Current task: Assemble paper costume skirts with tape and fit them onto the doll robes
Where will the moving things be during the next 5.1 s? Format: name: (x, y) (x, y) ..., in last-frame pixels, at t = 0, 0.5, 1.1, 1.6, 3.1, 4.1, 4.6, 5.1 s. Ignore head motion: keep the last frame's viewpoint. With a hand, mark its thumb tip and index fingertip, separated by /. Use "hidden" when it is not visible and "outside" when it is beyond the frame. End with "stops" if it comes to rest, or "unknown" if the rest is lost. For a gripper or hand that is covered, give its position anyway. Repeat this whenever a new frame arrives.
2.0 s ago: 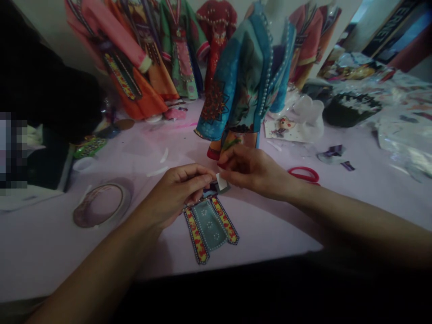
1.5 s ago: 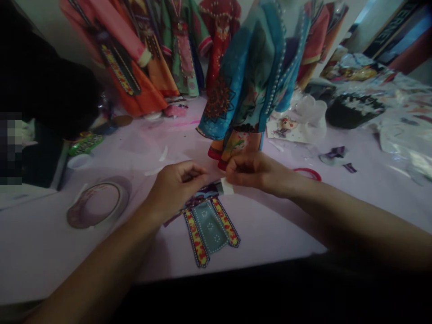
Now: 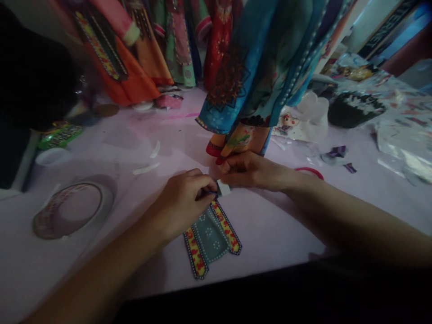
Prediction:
left hand: (213, 195)/(218, 195) (213, 194)/(218, 194) (211, 195)/(213, 191) (211, 195)/(211, 190) (215, 190)/(221, 195) (211, 185)/(215, 179) (218, 185)/(217, 180) (215, 188)/(218, 182)

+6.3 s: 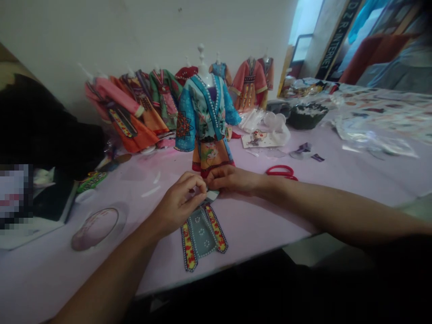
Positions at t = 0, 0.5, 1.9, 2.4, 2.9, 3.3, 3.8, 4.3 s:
grey paper skirt panel with yellow straps and purple waistband: (200, 228) (201, 227) (203, 225) (202, 222) (206, 221) (203, 221) (203, 212) (196, 210)
left hand: (205, 192)/(204, 196) (206, 191)/(205, 191) (209, 191)/(199, 189) (204, 187)/(201, 189) (207, 187)/(200, 184) (204, 186)/(197, 189) (203, 184)/(199, 183) (192, 182)/(194, 180)
right hand: (205, 187)/(211, 188) (205, 185)/(208, 184) (201, 184)/(207, 185) (205, 183)/(208, 182) (203, 180)/(207, 180) (200, 178)/(206, 181) (203, 180)/(208, 178) (204, 178)/(210, 179)

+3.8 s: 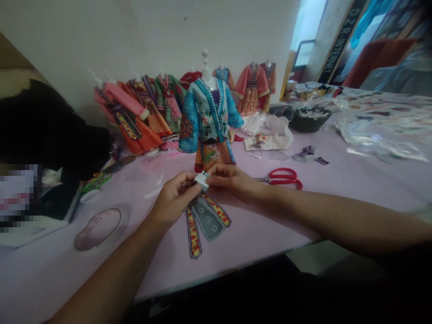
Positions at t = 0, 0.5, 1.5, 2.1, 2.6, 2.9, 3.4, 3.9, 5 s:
left hand: (205, 185)/(201, 184) (194, 183)/(196, 182) (196, 186)/(203, 186) (196, 184)/(199, 177) (199, 187)/(202, 188) (201, 188)/(203, 190) (200, 190)/(201, 191) (197, 186)/(199, 188) (202, 185)/(199, 186)
right hand: (205, 181)/(210, 179) (206, 179)/(213, 181) (207, 182)/(211, 183) (206, 187)/(211, 185) (206, 188)/(211, 187) (208, 185)/(212, 187) (206, 185)/(214, 188) (207, 183)/(212, 185) (202, 189)/(211, 193)

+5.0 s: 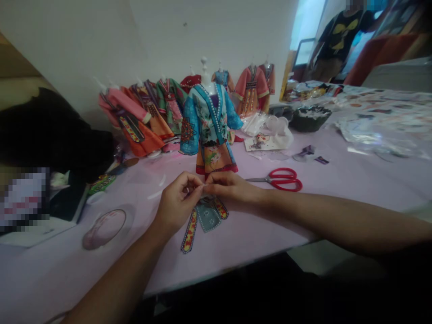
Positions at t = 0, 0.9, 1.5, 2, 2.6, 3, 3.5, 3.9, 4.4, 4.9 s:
left hand: (203, 186)/(200, 187) (214, 195)/(208, 192) (208, 192)/(199, 188) (212, 191)/(207, 192) (208, 191)/(202, 194) (208, 194)/(204, 192) (206, 194)/(201, 194) (206, 195)/(202, 199) stops
right hand: (203, 190)/(212, 193) (205, 176)/(213, 180) (207, 176)/(209, 177) (205, 184)/(206, 176) (209, 181)/(213, 181) (209, 191)/(208, 192) (207, 195)/(208, 193) stops

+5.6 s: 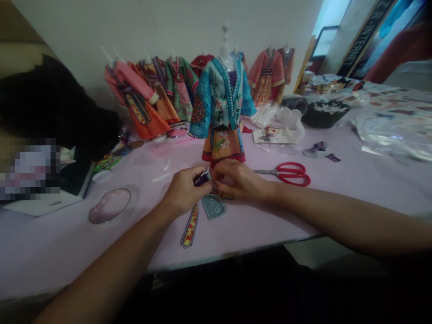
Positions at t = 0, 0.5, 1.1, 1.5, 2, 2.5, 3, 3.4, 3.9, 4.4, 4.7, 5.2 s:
left hand: (211, 184)/(204, 187) (212, 183)/(205, 186) (214, 183)/(210, 182) (213, 182)/(211, 182) (212, 182)/(209, 182) (212, 183)/(209, 182) (212, 182)/(210, 181) (215, 180)/(211, 182) (213, 178)/(211, 176) (209, 172)/(205, 175) (210, 177)/(210, 179) (209, 179)/(212, 180)
right hand: (214, 184)/(220, 186) (213, 184)/(220, 184) (215, 183)/(219, 183) (215, 183)/(219, 182) (213, 184)/(218, 182) (215, 185)/(219, 182) (212, 177)/(219, 179) (213, 174)/(215, 169) (212, 172)/(217, 170) (215, 177)/(219, 177) (215, 180)/(217, 180) (216, 180)/(217, 179)

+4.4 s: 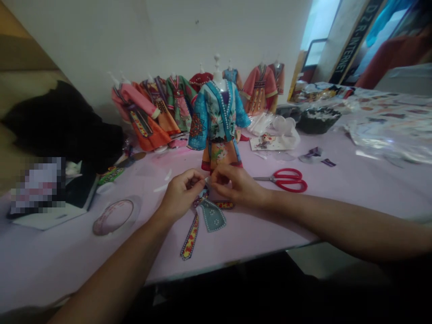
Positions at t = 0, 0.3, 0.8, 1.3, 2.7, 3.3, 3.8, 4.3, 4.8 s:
left hand: (208, 181)/(205, 184) (209, 185)/(210, 187) (209, 188)/(212, 189) (209, 187)/(212, 188) (208, 188)/(210, 194) (208, 185)/(210, 189) (210, 185)/(212, 190) (209, 185)/(212, 189) (211, 183)/(212, 184)

